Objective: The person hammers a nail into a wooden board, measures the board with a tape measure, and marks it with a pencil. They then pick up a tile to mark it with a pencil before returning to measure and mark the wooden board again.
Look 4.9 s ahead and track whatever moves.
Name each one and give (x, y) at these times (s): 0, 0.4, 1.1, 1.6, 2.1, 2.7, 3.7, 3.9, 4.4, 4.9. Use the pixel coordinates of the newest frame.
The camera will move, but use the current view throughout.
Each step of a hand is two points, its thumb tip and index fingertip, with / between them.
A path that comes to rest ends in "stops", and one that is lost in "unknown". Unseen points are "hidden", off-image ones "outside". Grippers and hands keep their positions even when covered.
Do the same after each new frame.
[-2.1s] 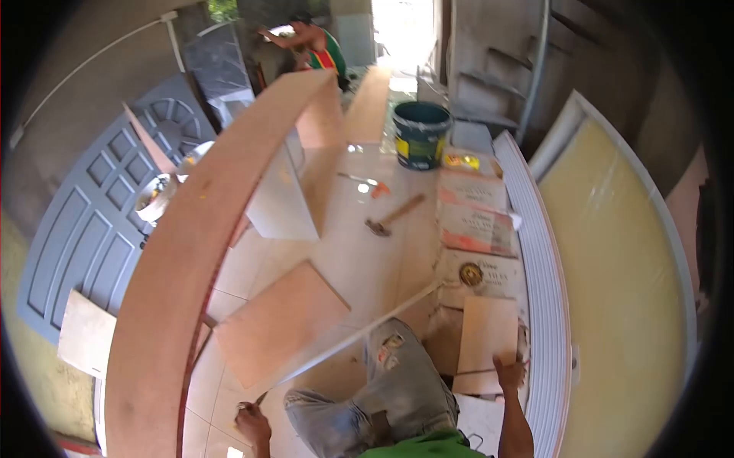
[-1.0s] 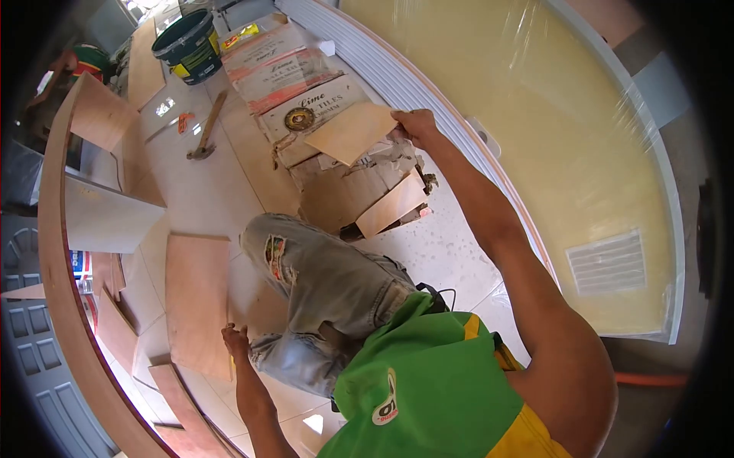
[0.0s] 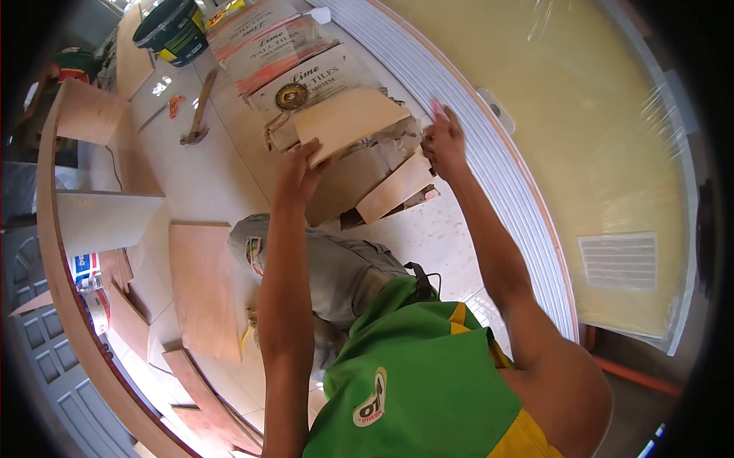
large beige tile: (350, 120) (321, 123) (326, 145) (330, 150) (332, 153) (324, 160) (486, 173) (468, 183) (435, 193) (441, 202)
narrow beige tile strip: (395, 189) (395, 187) (401, 181) (386, 183) (378, 188) hidden (456, 223) (434, 233) (411, 247) (421, 258)
red pencil: (438, 110) (437, 189) (433, 174) (418, 177) (412, 178) (400, 163) (511, 230) (492, 240) (468, 245) (477, 253)
torn cardboard tile box: (361, 174) (361, 174) (361, 174) (361, 174) (361, 174) (361, 174) (366, 164) (365, 160) (353, 157) (358, 159)
left hand: (314, 140)/(316, 138) (315, 161)/(309, 148) (332, 182)/(319, 176) (338, 184)/(327, 180) (354, 191)/(343, 182) (326, 193)/(322, 186) (367, 189)/(369, 182) (362, 189)/(363, 183) (324, 180)/(314, 173) (361, 168)/(361, 160)
right hand: (434, 121)/(429, 117) (419, 184)/(423, 198) (422, 162)/(415, 173) (406, 164)/(396, 169) (400, 167)/(391, 169) (359, 136)/(363, 151) (503, 215)/(493, 216) (485, 227)/(474, 231) (457, 235)/(449, 248) (465, 245)/(455, 255)

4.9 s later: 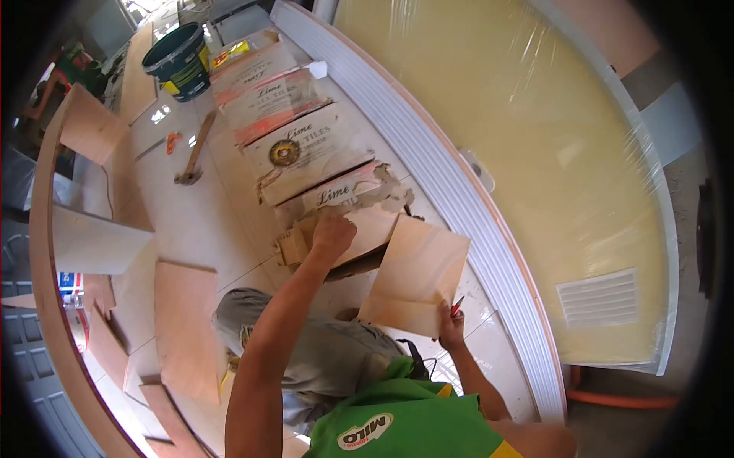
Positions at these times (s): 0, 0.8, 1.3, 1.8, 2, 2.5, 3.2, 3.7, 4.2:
large beige tile: (422, 262) (400, 228) (393, 217) (389, 226) (384, 227) stops
narrow beige tile strip: (401, 315) (380, 280) (361, 261) (354, 265) (349, 266) (343, 263) (344, 257) (346, 264) (341, 269)
red pencil: (455, 309) (432, 275) (413, 271) (391, 277) (383, 274) (377, 280) (381, 282) (386, 288) (386, 287)
torn cardboard tile box: (344, 218) (333, 202) (329, 211) (336, 205) (337, 205) (333, 209) (332, 214) stops
left hand: (346, 229)/(347, 221) (346, 181)/(348, 177) (346, 180)/(353, 163) (353, 205)/(352, 199) (349, 207)/(345, 206) (335, 215)/(327, 209) (311, 218)/(306, 208) (305, 226)/(297, 214) (303, 222)/(299, 214)
right hand: (444, 303)/(435, 312) (421, 268)/(418, 288) (404, 259)/(399, 278) (384, 261)/(381, 274) (376, 261)/(371, 274) (371, 264)/(366, 276) (369, 268)/(366, 281) (373, 280)/(373, 290) (367, 286)/(370, 295)

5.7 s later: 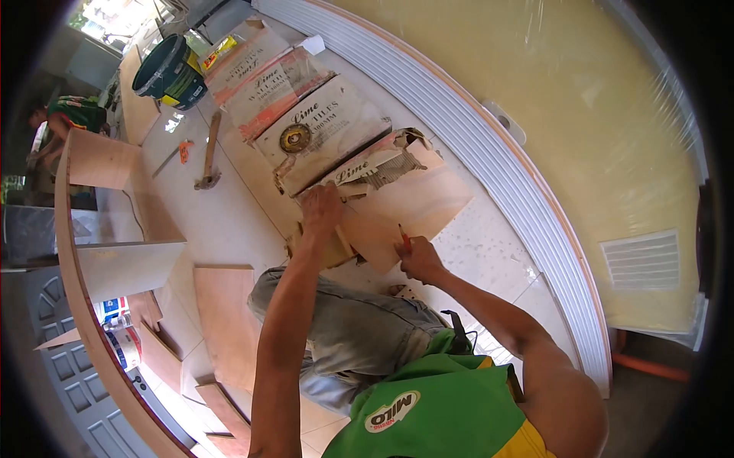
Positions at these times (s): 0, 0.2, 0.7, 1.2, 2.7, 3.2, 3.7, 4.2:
large beige tile: (417, 206) (419, 204) (418, 203) (418, 203) (415, 199) (407, 200) (409, 188) hidden
narrow beige tile strip: (368, 240) (370, 239) (359, 231) (354, 227) (358, 226) (358, 226) hidden hidden
red pencil: (406, 242) (409, 239) (386, 227) (380, 226) hidden (442, 209) (424, 193) hidden
torn cardboard tile box: (359, 191) (360, 190) (359, 190) (358, 189) (358, 190) (356, 193) (361, 198) (338, 208)
left hand: (331, 195)/(331, 194) (331, 195)/(330, 196) (332, 196)/(330, 196) (333, 200)/(331, 192) (338, 212)/(319, 205) (337, 206)/(322, 181) (349, 192)/(344, 189) (296, 234)/(288, 225)
right hand: (394, 244)/(405, 262) (397, 241)/(408, 258) (377, 228)/(378, 247) (370, 228)/(373, 242) (418, 235)/(436, 233) (425, 207)/(441, 225) (407, 202)/(419, 207) (454, 197)/(452, 210)

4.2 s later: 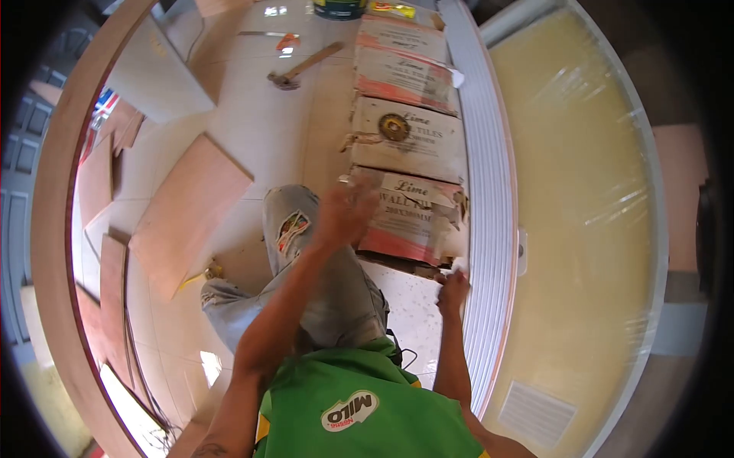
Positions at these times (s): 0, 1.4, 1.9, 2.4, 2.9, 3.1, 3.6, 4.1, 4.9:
yellow tape measure: (214, 271) (214, 271) (214, 271) (214, 271) (214, 271) (214, 271) (212, 272) (199, 320) (166, 432)
red pencil: hidden (247, 170) (232, 202) (226, 240) (235, 245) (240, 271) (236, 227) (196, 297) (112, 222)
left hand: (370, 199)/(365, 186) (201, 361)/(205, 362) (321, 434)/(303, 425) (335, 430)/(324, 440) (221, 353)/(211, 348) (223, 289)/(211, 271) (217, 267)/(213, 267) (202, 323)/(204, 313) (165, 419)/(167, 418)
right hand: (459, 268)/(448, 275) (242, 181)/(253, 179) (223, 210)/(238, 213) (219, 250)/(232, 251) (231, 256)/(242, 257) (239, 274)/(250, 281) (233, 233)/(240, 244) (196, 317)/(203, 313) (103, 219)/(117, 238)

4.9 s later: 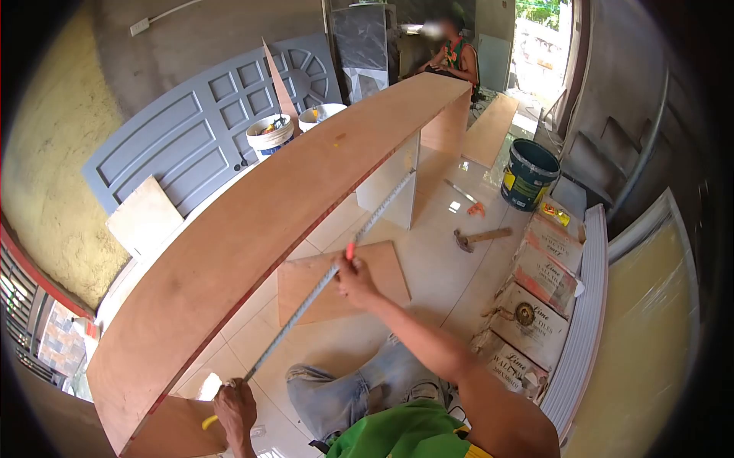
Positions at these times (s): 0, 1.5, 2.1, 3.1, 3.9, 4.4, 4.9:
yellow tape measure: (233, 393) (175, 387) stops
red pencil: (350, 253) (374, 189) (360, 194) (329, 261) (333, 260) (309, 279) (307, 277)
left hand: (242, 386)/(241, 387) (182, 380)/(179, 378) stops
right hand: (345, 246)/(344, 264) (363, 185)/(361, 194) (356, 192)/(346, 209) (302, 273)/(304, 264) (305, 261)/(304, 261) (284, 276)/(284, 271) (282, 277)/(281, 271)

